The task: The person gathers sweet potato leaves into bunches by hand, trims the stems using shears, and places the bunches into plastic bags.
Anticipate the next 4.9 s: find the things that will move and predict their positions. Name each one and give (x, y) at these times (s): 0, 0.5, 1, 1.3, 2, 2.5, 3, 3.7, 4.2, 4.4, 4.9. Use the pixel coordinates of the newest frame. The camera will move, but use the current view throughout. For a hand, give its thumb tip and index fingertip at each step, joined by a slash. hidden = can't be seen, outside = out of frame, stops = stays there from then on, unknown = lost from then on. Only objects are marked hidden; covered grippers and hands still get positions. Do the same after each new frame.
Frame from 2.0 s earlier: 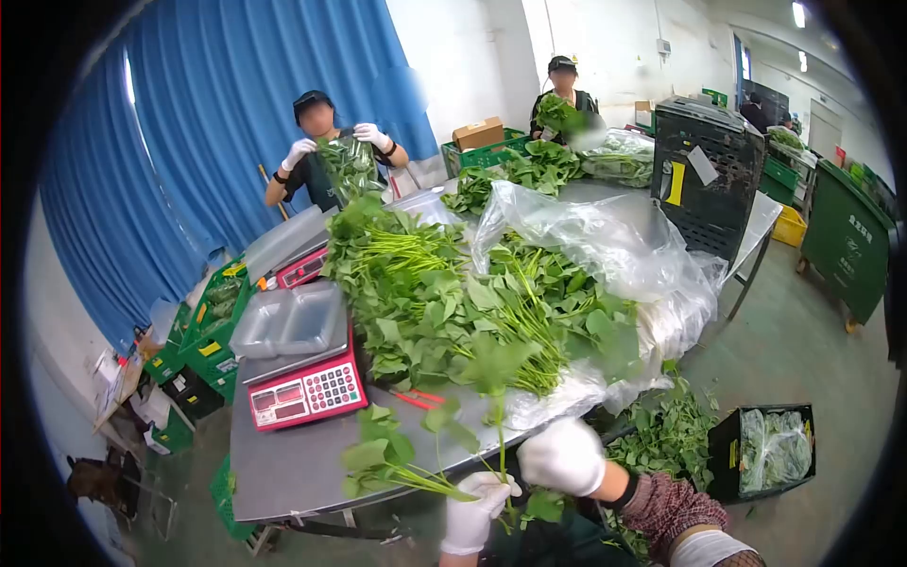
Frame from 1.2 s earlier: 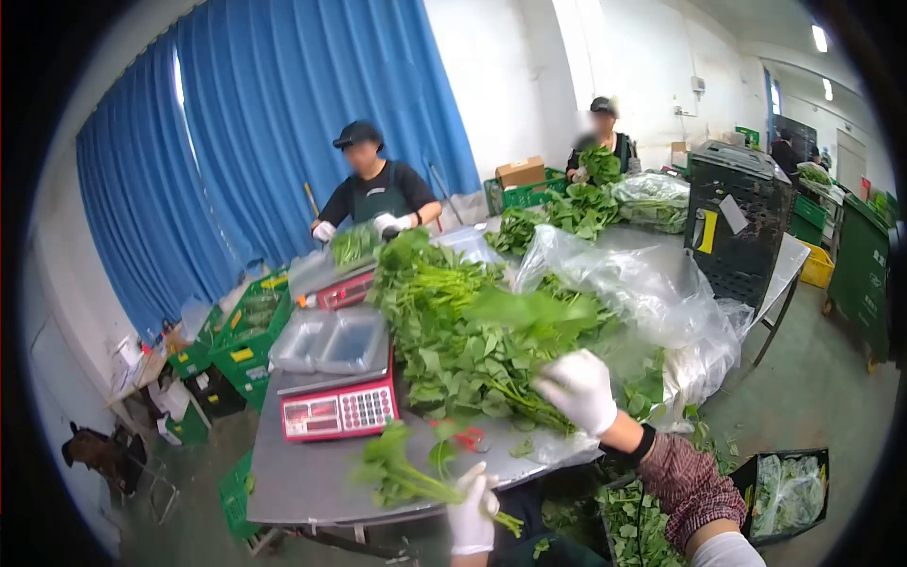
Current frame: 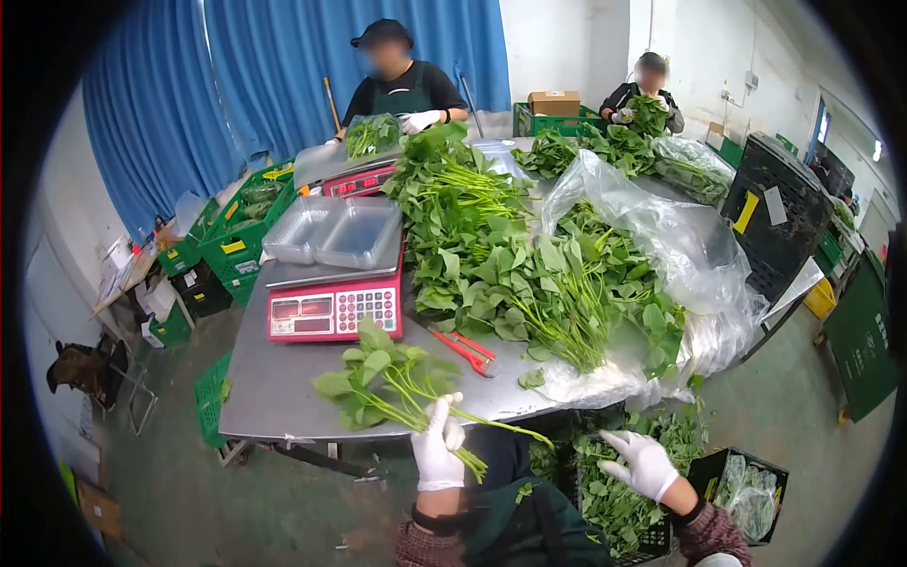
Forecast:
bunch of sweet potato leaves: (397, 394) (382, 409) (387, 392) (405, 392) (408, 394) (382, 409) (371, 398) (395, 413) (369, 394) (409, 396) (410, 399)
sweet potato sprig: hidden hidden (586, 242) (572, 268) (569, 209) (449, 362) hidden hidden hidden hidden hidden
single sweet potato leaf: hidden hidden hidden hidden hidden hidden hidden (519, 438) (722, 456) hidden hidden
left hand: (440, 402)/(447, 399) (424, 414)/(446, 406) (433, 412)/(440, 398) (449, 414)/(459, 402) (474, 420)/(473, 407) (483, 428)/(469, 416) (439, 416)/(438, 413) (475, 432)/(474, 425) (440, 415)/(442, 417) (486, 435)/(481, 435) (461, 425)/(468, 420)
right hand: (603, 466)/(606, 431) (541, 418)/(540, 407) (602, 269)/(606, 270) (602, 294)/(600, 285) (599, 307)/(600, 299) (499, 440)/(503, 431) (616, 410)/(605, 414) (497, 446)/(498, 430) (680, 488)/(667, 503) (499, 427)/(501, 397) (516, 446)/(501, 428)

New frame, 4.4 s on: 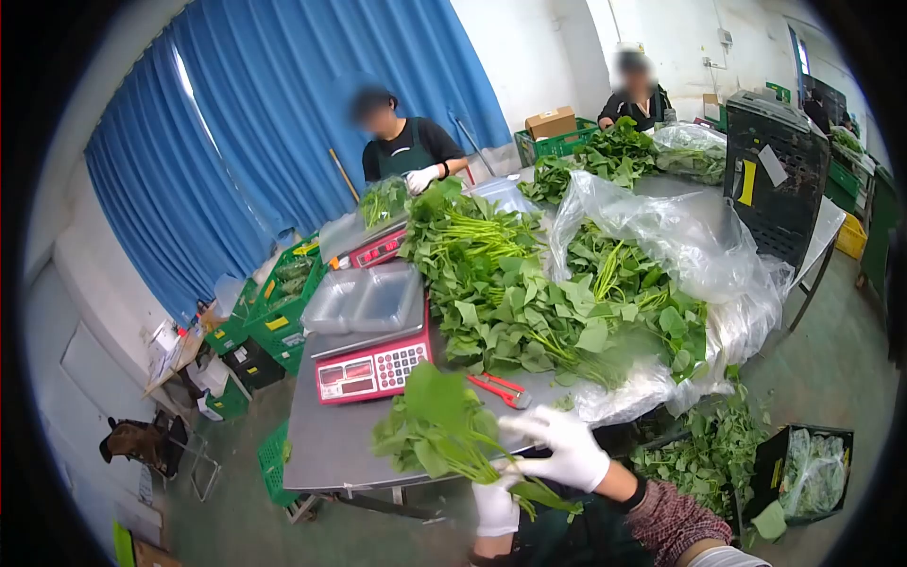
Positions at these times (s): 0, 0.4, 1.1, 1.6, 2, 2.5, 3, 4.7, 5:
bunch of sweet potato leaves: (442, 437) (444, 439) (408, 452) (415, 445) (401, 451) (428, 449) (441, 448) (467, 448) (467, 442)
handful of sweet potato sprigs: hidden hidden hidden (674, 162) (635, 215) (580, 283) (506, 357) hidden hidden
left hand: (516, 462)/(512, 462) (493, 456)/(499, 451) (448, 448)/(457, 433) (456, 445)/(464, 430) (450, 452)/(456, 433) (473, 450)/(483, 439) (507, 457)/(509, 442) (532, 468)/(535, 456) (516, 450)/(522, 443)
right hand: (516, 454)/(514, 427) (540, 468)/(524, 454) (654, 300)/(643, 291) (655, 234)/(658, 223) (617, 263)/(617, 265) (609, 293)/(616, 270) (553, 422)/(551, 369) (535, 476)/(538, 470) (547, 461)/(553, 454)

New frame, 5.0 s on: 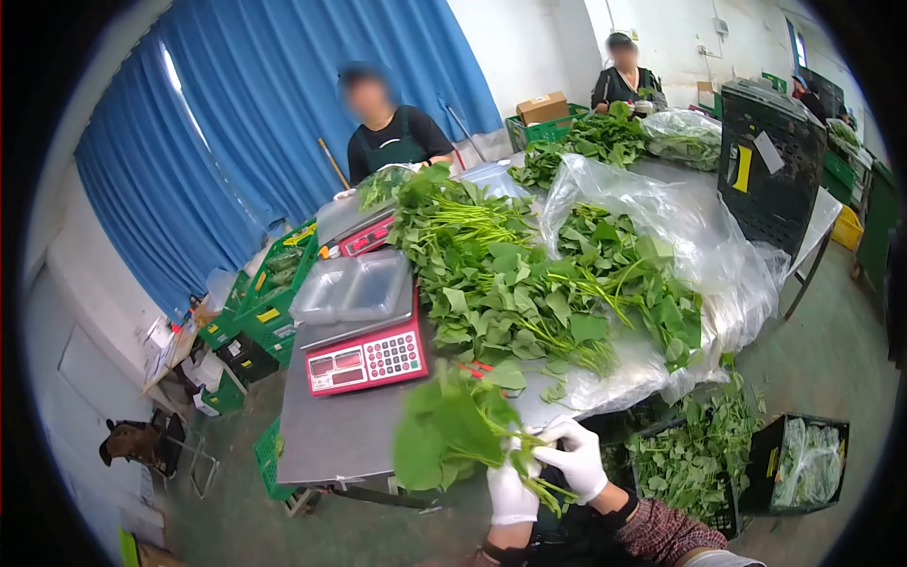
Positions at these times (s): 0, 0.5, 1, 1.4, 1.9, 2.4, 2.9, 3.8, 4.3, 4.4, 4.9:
bunch of sweet potato leaves: (456, 432) (446, 423) (445, 432) (448, 433) (430, 448) (446, 435) (461, 448) (418, 464) (415, 459) (411, 455) (407, 459)
sweet potato sprig: hidden hidden hidden (502, 382) (475, 363) hidden hidden hidden hidden hidden hidden
single sweet potato leaf: hidden hidden hidden hidden hidden hidden hidden hidden (655, 471) (671, 456) hidden
left hand: (507, 440)/(513, 433) (512, 445)/(505, 436) (522, 455)/(511, 446) (519, 455)/(507, 447) (498, 451)/(492, 435) (508, 464)/(504, 455) (506, 465)/(533, 461) (516, 447)/(512, 440) (487, 441)/(494, 437) (481, 443)/(487, 436) (470, 439)/(477, 432)
right hand: (538, 452)/(545, 445) (537, 467)/(524, 443) (519, 427)/(515, 407) (511, 441)/(520, 429) (524, 459)/(539, 460) (527, 452)/(528, 441) (578, 368)/(582, 365) (531, 463)/(530, 453) (558, 462)/(562, 460) (566, 451)/(559, 445) (576, 444)/(579, 443)

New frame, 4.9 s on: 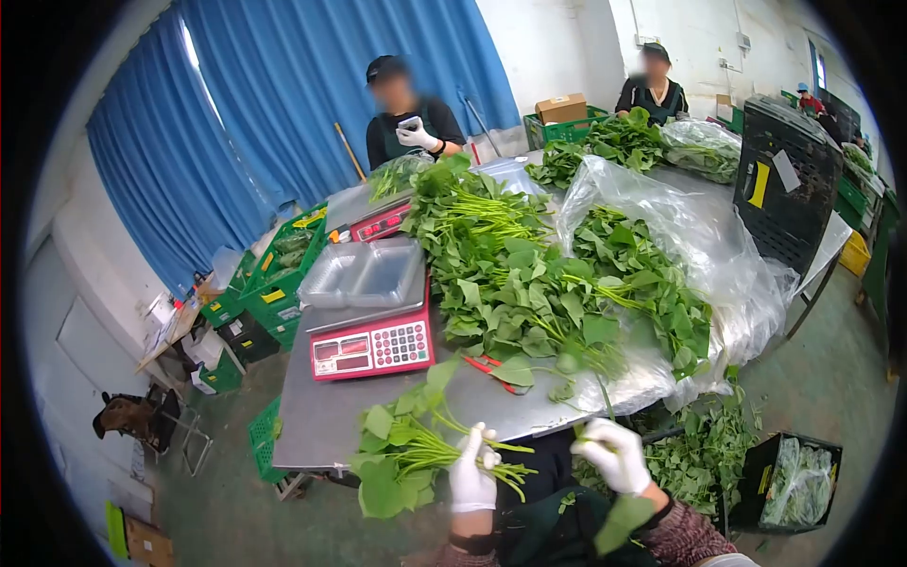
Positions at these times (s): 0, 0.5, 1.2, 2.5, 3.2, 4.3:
bunch of sweet potato leaves: (411, 451) (433, 447) (432, 443) (451, 431) (439, 441) (447, 436)
left hand: (476, 433)/(484, 427) (509, 445)/(515, 438) (478, 440)/(494, 433) (524, 448)/(526, 439) (494, 438)/(496, 429) (525, 451)/(529, 445)
right hand: (584, 445)/(587, 444) (618, 479)/(611, 465) (602, 287)/(601, 279) (533, 471)/(535, 452) (635, 443)/(630, 444) (553, 463)/(557, 459)

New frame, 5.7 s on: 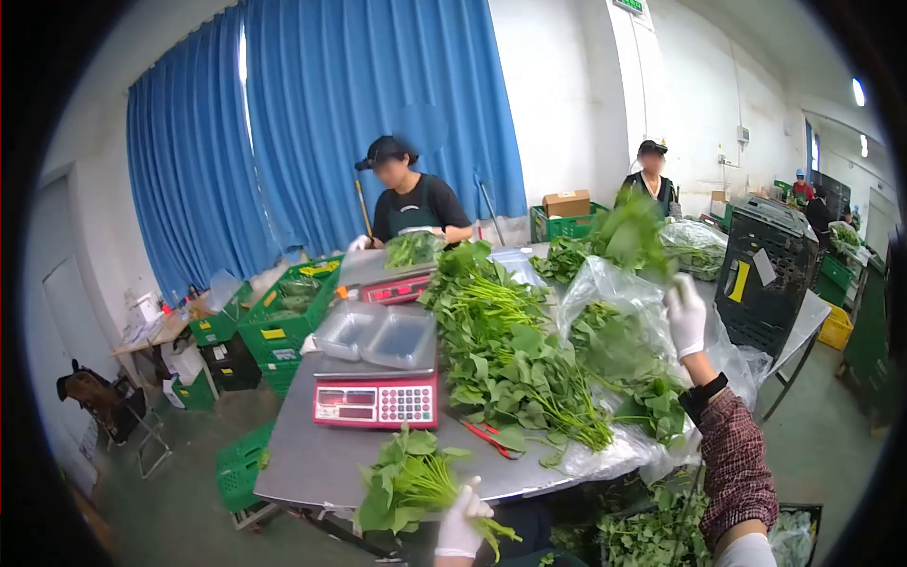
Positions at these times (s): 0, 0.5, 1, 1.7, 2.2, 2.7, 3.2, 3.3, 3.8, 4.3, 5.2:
bunch of sweet potato leaves: (419, 485) (407, 500) (444, 490) (460, 480) (450, 490) (460, 484) (435, 482) (421, 479) (417, 478) (490, 476) (478, 479)
handful of sweet potato sprigs: (635, 238) (492, 383) (491, 453) hidden hidden hidden hidden hidden hidden hidden hidden
left hand: (464, 487)/(478, 481) (472, 500)/(468, 488) (507, 489)/(511, 482) (513, 483)/(513, 480) (519, 495)/(508, 484) (526, 493)/(517, 482) (468, 483)/(481, 481) (462, 483)/(471, 475) (467, 484)/(470, 469) (539, 496)/(545, 487) (549, 505)/(544, 495)
right hand: (668, 289)/(669, 284) (539, 431)/(530, 441) (549, 480)/(544, 483) (598, 522)/(606, 495) (575, 507)/(579, 503) (581, 505)/(580, 483) (565, 474)/(559, 461) (608, 413)/(605, 404) (639, 329)/(632, 333) (547, 516)/(546, 512) (564, 508)/(566, 485)

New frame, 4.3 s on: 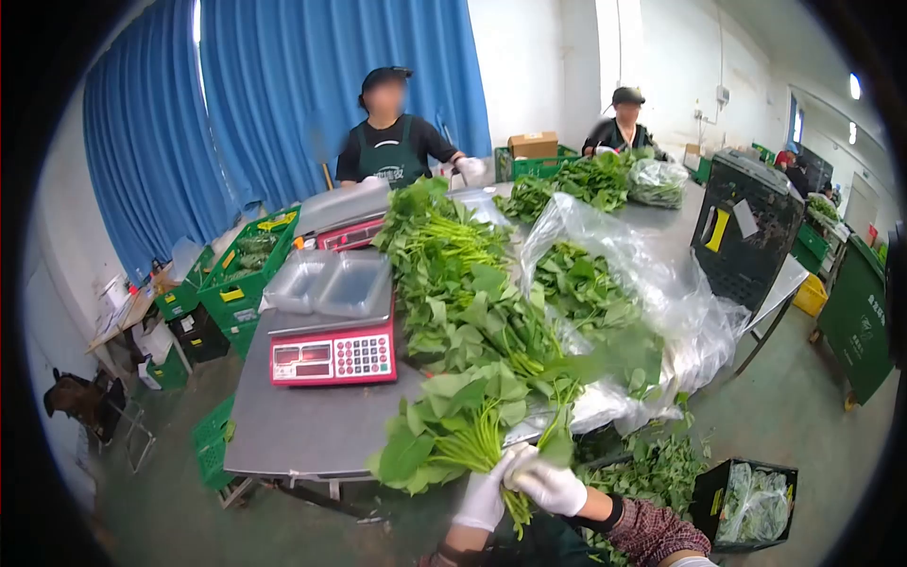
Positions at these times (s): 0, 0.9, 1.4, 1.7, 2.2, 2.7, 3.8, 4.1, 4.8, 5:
bunch of sweet potato leaves: (453, 432) (440, 437) (353, 448) (370, 439) (385, 440) (401, 437) (398, 444) (385, 455) (393, 444) (416, 437)
sweet potato sprig: hidden hidden hidden hidden (607, 284) (434, 407) hidden hidden hidden hidden
left hand: (507, 454)/(514, 444) (519, 464)/(512, 453) (395, 441)/(399, 433) (417, 446)/(417, 436) (435, 445)/(433, 437) (473, 457)/(465, 443) (462, 453)/(454, 445) (457, 467)/(452, 458) (442, 458)/(448, 450) (459, 463)/(470, 463)
right hand: (517, 479)/(516, 475) (535, 470)/(535, 444) (706, 439)/(698, 425) (581, 375)/(588, 368) (614, 347)/(608, 349) (499, 473)/(482, 482) (627, 478)/(633, 452) (497, 484)/(495, 474) (492, 530)/(494, 495) (471, 530)/(458, 502)

